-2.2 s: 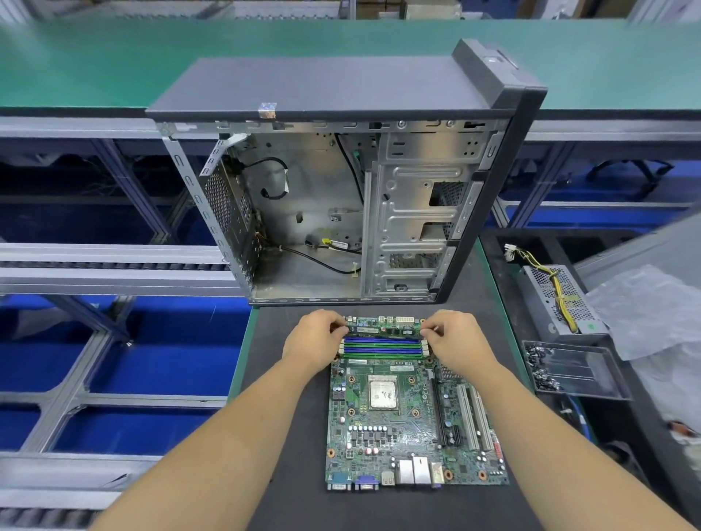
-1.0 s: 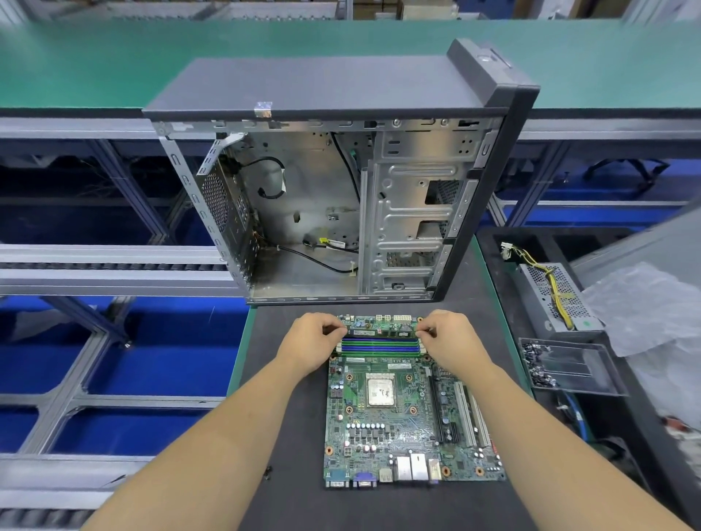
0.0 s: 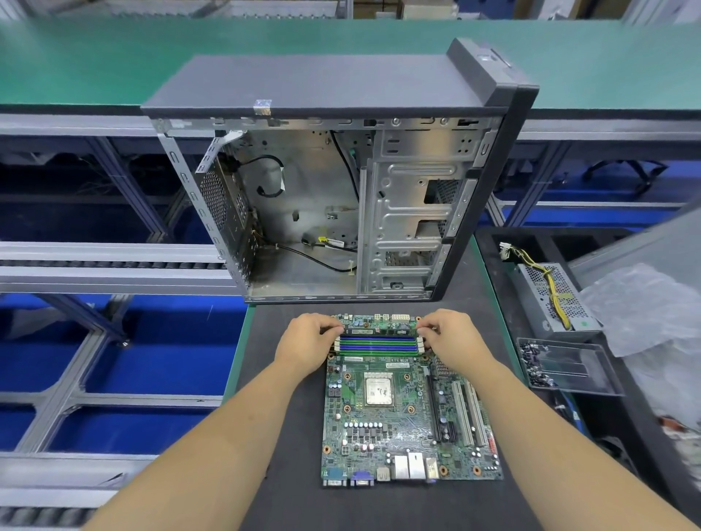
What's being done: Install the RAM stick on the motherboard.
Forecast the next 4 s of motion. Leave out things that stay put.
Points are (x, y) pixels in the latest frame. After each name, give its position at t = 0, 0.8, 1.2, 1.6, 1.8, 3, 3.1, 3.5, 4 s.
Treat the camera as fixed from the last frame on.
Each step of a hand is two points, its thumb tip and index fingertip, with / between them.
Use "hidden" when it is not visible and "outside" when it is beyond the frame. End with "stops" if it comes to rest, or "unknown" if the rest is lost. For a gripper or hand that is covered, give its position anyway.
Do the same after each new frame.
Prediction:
left hand: (337, 327)/(340, 326) (346, 329)/(340, 326) (360, 331)/(327, 326) (358, 332)/(315, 324) (359, 332)/(317, 321) (351, 348)/(331, 334) (349, 346)/(330, 333) (325, 348)/(316, 332) (329, 372)/(321, 357)
right hand: (423, 327)/(416, 328) (406, 329)/(423, 345) (397, 333)/(427, 330) (395, 333)/(428, 328) (394, 332)/(427, 328) (406, 348)/(422, 335) (407, 350)/(419, 347) (447, 356)/(448, 344) (464, 392)/(466, 375)

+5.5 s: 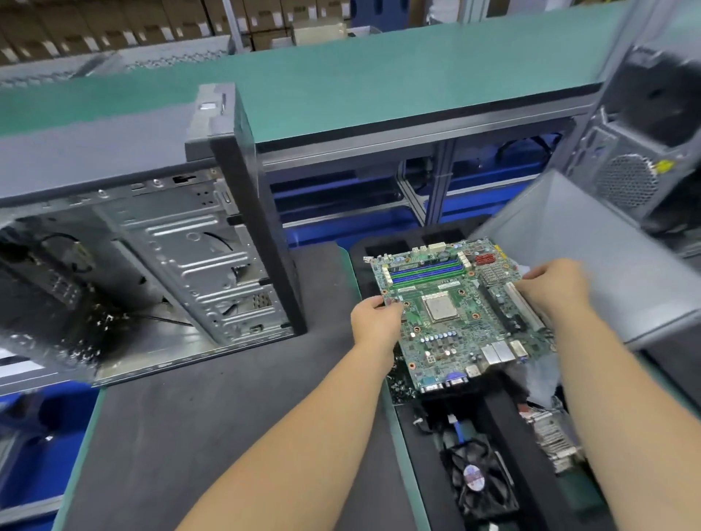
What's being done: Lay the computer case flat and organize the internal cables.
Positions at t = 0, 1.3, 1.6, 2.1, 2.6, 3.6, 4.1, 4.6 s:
open gray computer case: (142, 263) (139, 257) (129, 271) (202, 381) (196, 396) (192, 348) (206, 345) (233, 364)
left hand: (398, 307)/(390, 292) (18, 305)/(9, 325) outside (23, 369)/(22, 381) (47, 366)/(44, 386) (112, 386)/(67, 328) (148, 381)/(146, 389) (220, 416)/(226, 409)
right hand: (516, 289)/(520, 286) (234, 247)/(259, 253) (244, 223)/(275, 257) (289, 282)/(321, 304) (190, 349)/(207, 344) (229, 361)/(261, 380) (292, 348)/(285, 292) (335, 322)/(311, 286)

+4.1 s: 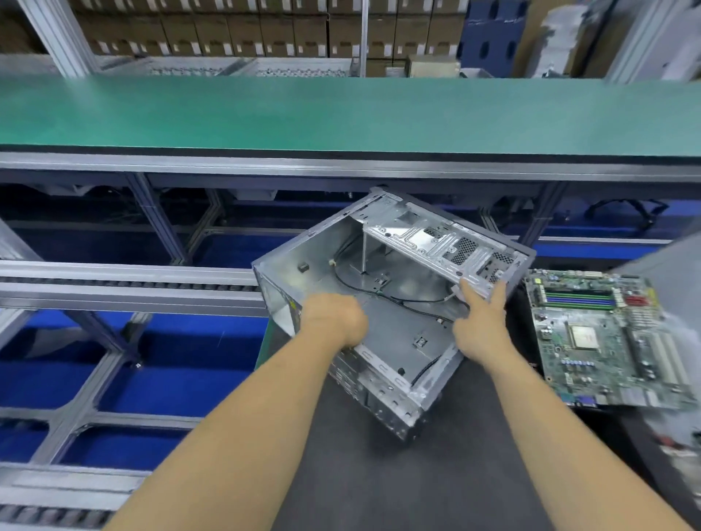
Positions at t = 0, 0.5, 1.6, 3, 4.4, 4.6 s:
open gray computer case: (390, 304) (399, 328) (403, 338) stops
short black cable with white tag: hidden hidden (376, 347) (346, 352) stops
long black cable bundle: (392, 299) (392, 299) (392, 299) (416, 305) (360, 290) (362, 291)
left hand: (349, 319)/(345, 325) (404, 362)/(395, 361) (378, 368)/(355, 376) (324, 347)/(322, 344) (336, 345)/(341, 339) (336, 346)/(342, 342)
right hand: (465, 324)/(462, 278) (498, 314)/(475, 280) (437, 371)/(431, 384) (414, 323)/(425, 319) (365, 290)/(366, 291) (371, 305)/(367, 305)

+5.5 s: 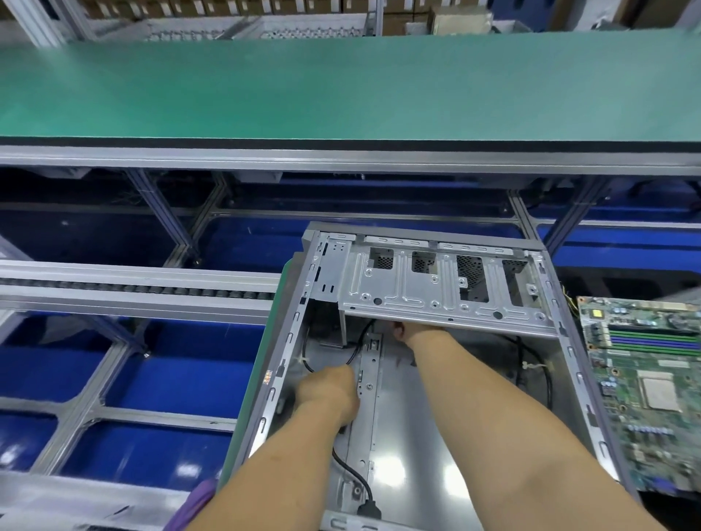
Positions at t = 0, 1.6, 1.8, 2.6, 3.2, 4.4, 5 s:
long black cable bundle: (372, 323) (358, 325) (402, 339) (446, 325) (442, 327) (364, 325) (451, 341)
left hand: (337, 390)/(341, 385) (360, 385)/(346, 360) (359, 384)/(348, 359) (325, 398)/(333, 387) (352, 389)/(357, 385) (356, 387)/(355, 372) (323, 394)/(326, 374)
right hand: (401, 315)/(397, 311) (408, 293)/(392, 304) (396, 331)/(400, 342) (512, 406)/(510, 387) (445, 359)/(446, 351) (387, 341)/(370, 324) (465, 405)/(457, 406)

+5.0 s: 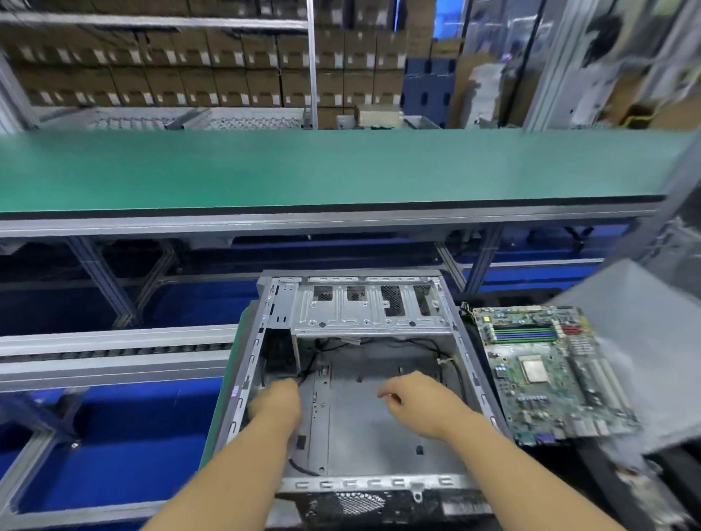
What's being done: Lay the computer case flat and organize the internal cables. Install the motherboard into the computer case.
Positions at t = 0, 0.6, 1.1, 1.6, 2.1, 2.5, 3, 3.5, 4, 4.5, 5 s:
green RAM stick: (521, 326) (521, 326) (521, 326) (521, 326) (514, 327) (516, 328) (528, 302) (460, 233) (352, 303) (347, 358) (346, 381)
green motherboard: (552, 371) (552, 371) (552, 371) (552, 371) (548, 373) (551, 373) (560, 344) (484, 287) (376, 343) (378, 404) (368, 415)
short black cable with white tag: (292, 462) (295, 463) (297, 464) (301, 440) stops
left hand: (283, 413)/(285, 398) (277, 469)/(271, 456) (292, 436)/(298, 437) (502, 305)/(503, 301) (513, 368)/(477, 353) (510, 368)/(479, 357) (525, 327)/(514, 324) (427, 253)/(415, 259) (297, 320)/(296, 331) (284, 365)/(280, 376) (286, 389)/(283, 397)
right hand: (395, 394)/(392, 400) (413, 414)/(413, 428) (401, 406)/(399, 423) (542, 322)/(551, 315) (596, 369)/(608, 367) (596, 382)/(602, 370) (595, 354)/(614, 370) (533, 291)/(546, 316) (437, 324)/(468, 336) (437, 386)/(476, 389) (412, 395)/(446, 414)

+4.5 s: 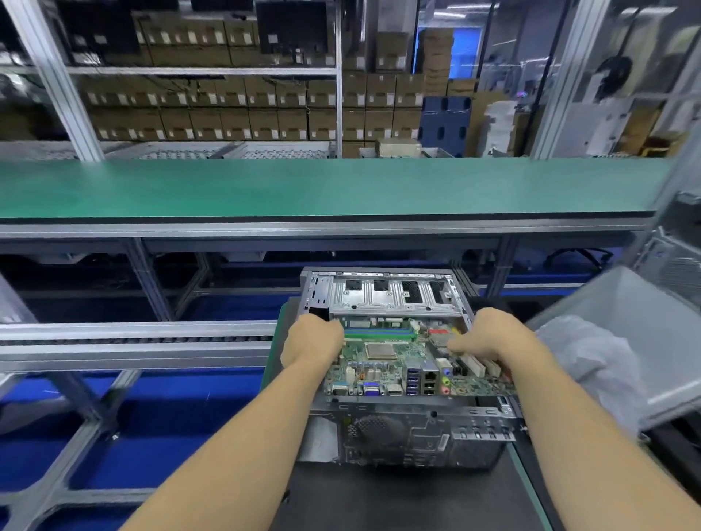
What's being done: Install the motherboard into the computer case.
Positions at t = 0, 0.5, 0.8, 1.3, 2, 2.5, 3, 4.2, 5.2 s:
green RAM stick: (377, 326) (374, 348) (371, 344) (373, 340) (379, 342) (381, 345) (382, 338) stops
green motherboard: (402, 356) (393, 371) (389, 370) (391, 377) (398, 383) (400, 388) (398, 381) stops
left hand: (330, 326)/(326, 336) (327, 353)/(326, 356) (330, 351)/(333, 353) (338, 354)/(338, 363) (344, 375)/(348, 376) (343, 372)/(343, 367) (350, 366)/(344, 360) (355, 372)/(357, 375) (366, 371)/(369, 370)
right hand: (448, 347)/(478, 346) (428, 361)/(456, 372) (432, 370)/(440, 373) (433, 369)/(450, 377) (451, 372)/(447, 374) (446, 373)/(446, 371) (436, 369)/(443, 368) (396, 366)/(389, 355) (379, 389)/(386, 393)

